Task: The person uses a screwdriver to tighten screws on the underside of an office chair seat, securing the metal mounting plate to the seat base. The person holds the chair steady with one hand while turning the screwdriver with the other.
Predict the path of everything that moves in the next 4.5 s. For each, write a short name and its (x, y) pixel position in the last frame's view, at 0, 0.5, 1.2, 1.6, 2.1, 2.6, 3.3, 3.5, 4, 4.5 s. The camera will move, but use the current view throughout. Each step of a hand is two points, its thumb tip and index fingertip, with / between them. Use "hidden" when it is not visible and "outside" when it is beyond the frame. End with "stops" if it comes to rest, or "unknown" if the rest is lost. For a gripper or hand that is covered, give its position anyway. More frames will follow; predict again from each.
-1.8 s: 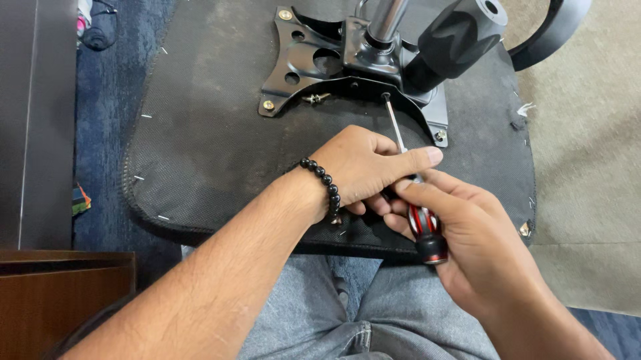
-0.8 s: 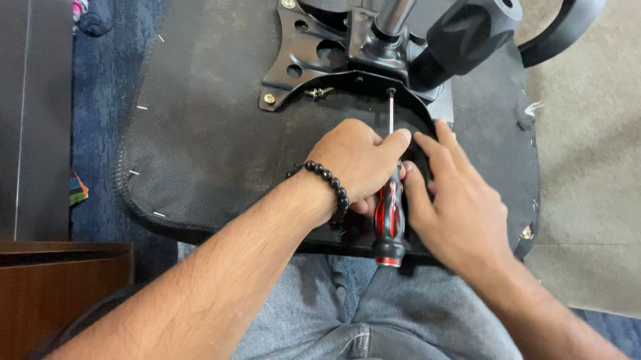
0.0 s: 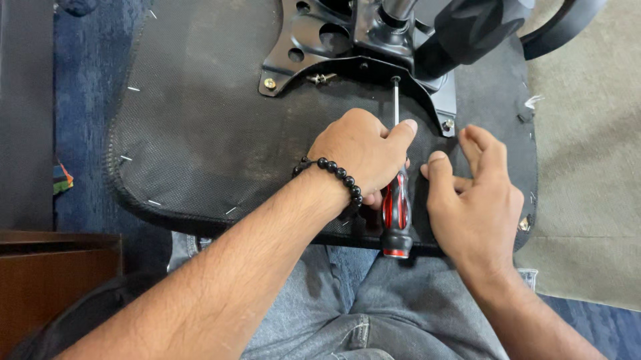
red and black screwdriver: (397, 177) (401, 177) (409, 179) (401, 176) (402, 176) (405, 175) (425, 176) (417, 176) (419, 177) (410, 180)
left hand: (410, 126)/(399, 175) (413, 148)/(405, 177) (435, 148)/(404, 175) (425, 150)/(397, 173) (428, 153)/(397, 175) (432, 143)/(396, 169) (434, 136)/(408, 179) (433, 144)/(405, 185) (441, 141)/(388, 182) (438, 156)/(410, 192)
right hand: (438, 156)/(472, 132) (457, 177)/(468, 155) (434, 183)/(425, 184) (473, 164)/(473, 148) (459, 156)/(459, 163) (427, 161)/(421, 156) (444, 169)/(417, 130) (428, 170)/(414, 132) (428, 182)/(416, 219) (418, 173)/(402, 215)

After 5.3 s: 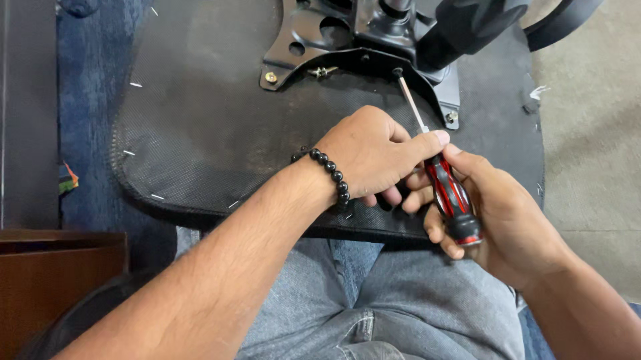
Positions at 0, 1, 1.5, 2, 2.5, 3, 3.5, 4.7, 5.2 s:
red and black screwdriver: (437, 167) (425, 173) (426, 173) (427, 172) (436, 169) (447, 167) (444, 166) (431, 167) (430, 171)
left hand: (448, 136)/(415, 179) (458, 134)/(402, 186) (456, 130)/(402, 186) (453, 126)/(400, 183) (437, 106)/(402, 177) (427, 100)/(421, 159) (414, 107)/(417, 153) (426, 140)/(427, 176) (433, 141)/(423, 180)
right hand: (457, 149)/(415, 184) (442, 164)/(415, 193) (447, 174)/(417, 203) (449, 167)/(422, 196) (457, 163)/(421, 185) (475, 142)/(443, 173) (463, 146)/(431, 167) (452, 165)/(421, 183) (441, 167)/(422, 191)

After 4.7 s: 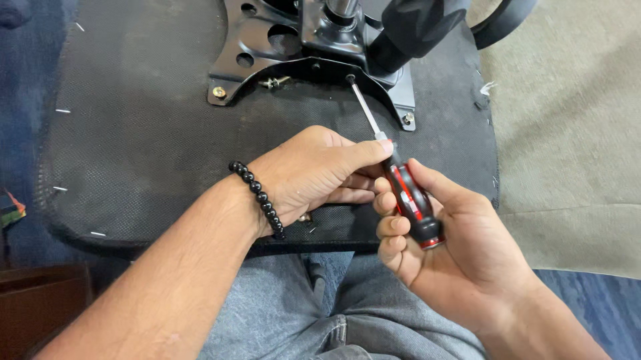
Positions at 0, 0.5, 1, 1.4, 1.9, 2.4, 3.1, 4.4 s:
red and black screwdriver: (396, 170) (395, 174) (385, 175) (377, 178) (379, 180) (381, 176) (385, 172) (384, 179)
left hand: (388, 143)/(392, 179) (395, 144)/(390, 182) (401, 139)/(385, 184) (400, 137)/(382, 181) (403, 138)/(379, 185) (405, 142)/(377, 189) (407, 125)/(384, 178) (399, 142)/(391, 188)
right hand: (416, 167)/(387, 186) (405, 169)/(388, 194) (404, 168)/(373, 200) (389, 165)/(357, 198) (395, 168)/(358, 197) (401, 164)/(366, 194) (413, 170)/(375, 192) (401, 179)/(379, 210)

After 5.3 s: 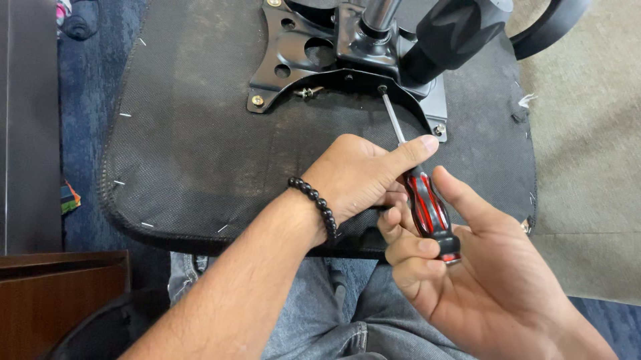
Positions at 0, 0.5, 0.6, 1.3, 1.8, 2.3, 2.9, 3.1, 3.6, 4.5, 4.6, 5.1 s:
red and black screwdriver: (419, 185) (416, 185) (413, 185) (419, 183) (423, 181) (422, 180) (414, 181) (421, 179) (403, 183) (394, 181) (392, 180) (402, 180)
left hand: (431, 142)/(409, 195) (433, 150)/(406, 202) (433, 146)/(413, 195) (432, 141)/(412, 190) (436, 134)/(408, 182) (419, 121)/(373, 164) (390, 105)/(370, 139) (391, 100)/(373, 134) (400, 100)/(370, 137) (398, 98)/(375, 132) (398, 99)/(376, 132) (405, 96)/(376, 130)
right hand: (442, 176)/(392, 206) (451, 187)/(409, 214) (437, 190)/(406, 212) (427, 193)/(399, 203) (443, 177)/(414, 202) (442, 172)/(411, 205) (435, 176)/(403, 213) (439, 156)/(414, 210) (416, 164)/(372, 192) (415, 173)/(375, 201) (412, 181)/(376, 205) (421, 173)/(389, 198)

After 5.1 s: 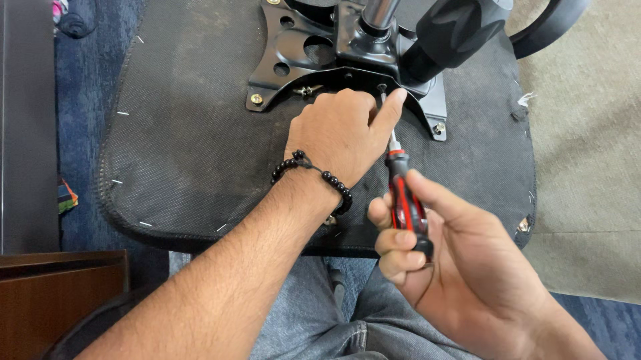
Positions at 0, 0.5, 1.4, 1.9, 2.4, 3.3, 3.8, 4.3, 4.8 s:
red and black screwdriver: (402, 181) (418, 179) (423, 179) (415, 181) (412, 181) (406, 181) (422, 182) (407, 183) (400, 183)
left hand: (404, 96)/(375, 130) (404, 99)/(375, 138) (402, 98)/(374, 133) (403, 100)/(373, 139) (401, 100)/(372, 134) (402, 101)/(372, 135) (417, 108)/(396, 152) (410, 122)/(393, 160) (408, 112)/(394, 162)
right hand: (421, 174)/(388, 199) (441, 175)/(409, 195) (449, 172)/(408, 198) (440, 178)/(393, 208) (441, 191)/(401, 208) (402, 180)/(387, 195) (433, 168)/(396, 193) (422, 193)/(398, 208) (418, 200)/(389, 221)

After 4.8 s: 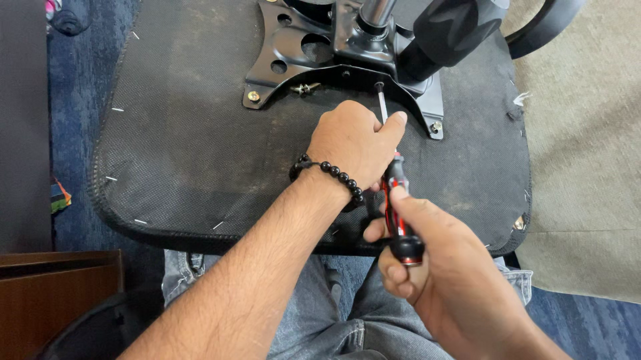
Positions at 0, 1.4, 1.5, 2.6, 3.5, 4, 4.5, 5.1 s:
red and black screwdriver: (396, 181) (414, 180) (411, 184) (419, 183) stops
left hand: (404, 111)/(390, 160) (436, 135)/(389, 183) (434, 134)/(391, 183) (441, 140)/(390, 190) (440, 145)/(379, 188) (442, 152)/(379, 190) (430, 157)/(382, 194) (436, 154)/(380, 195)
right hand: (414, 198)/(386, 218) (431, 188)/(399, 207) (442, 182)/(403, 213) (451, 173)/(401, 211) (446, 165)/(405, 196) (447, 179)/(410, 206) (421, 192)/(426, 202) (420, 195)/(411, 202)

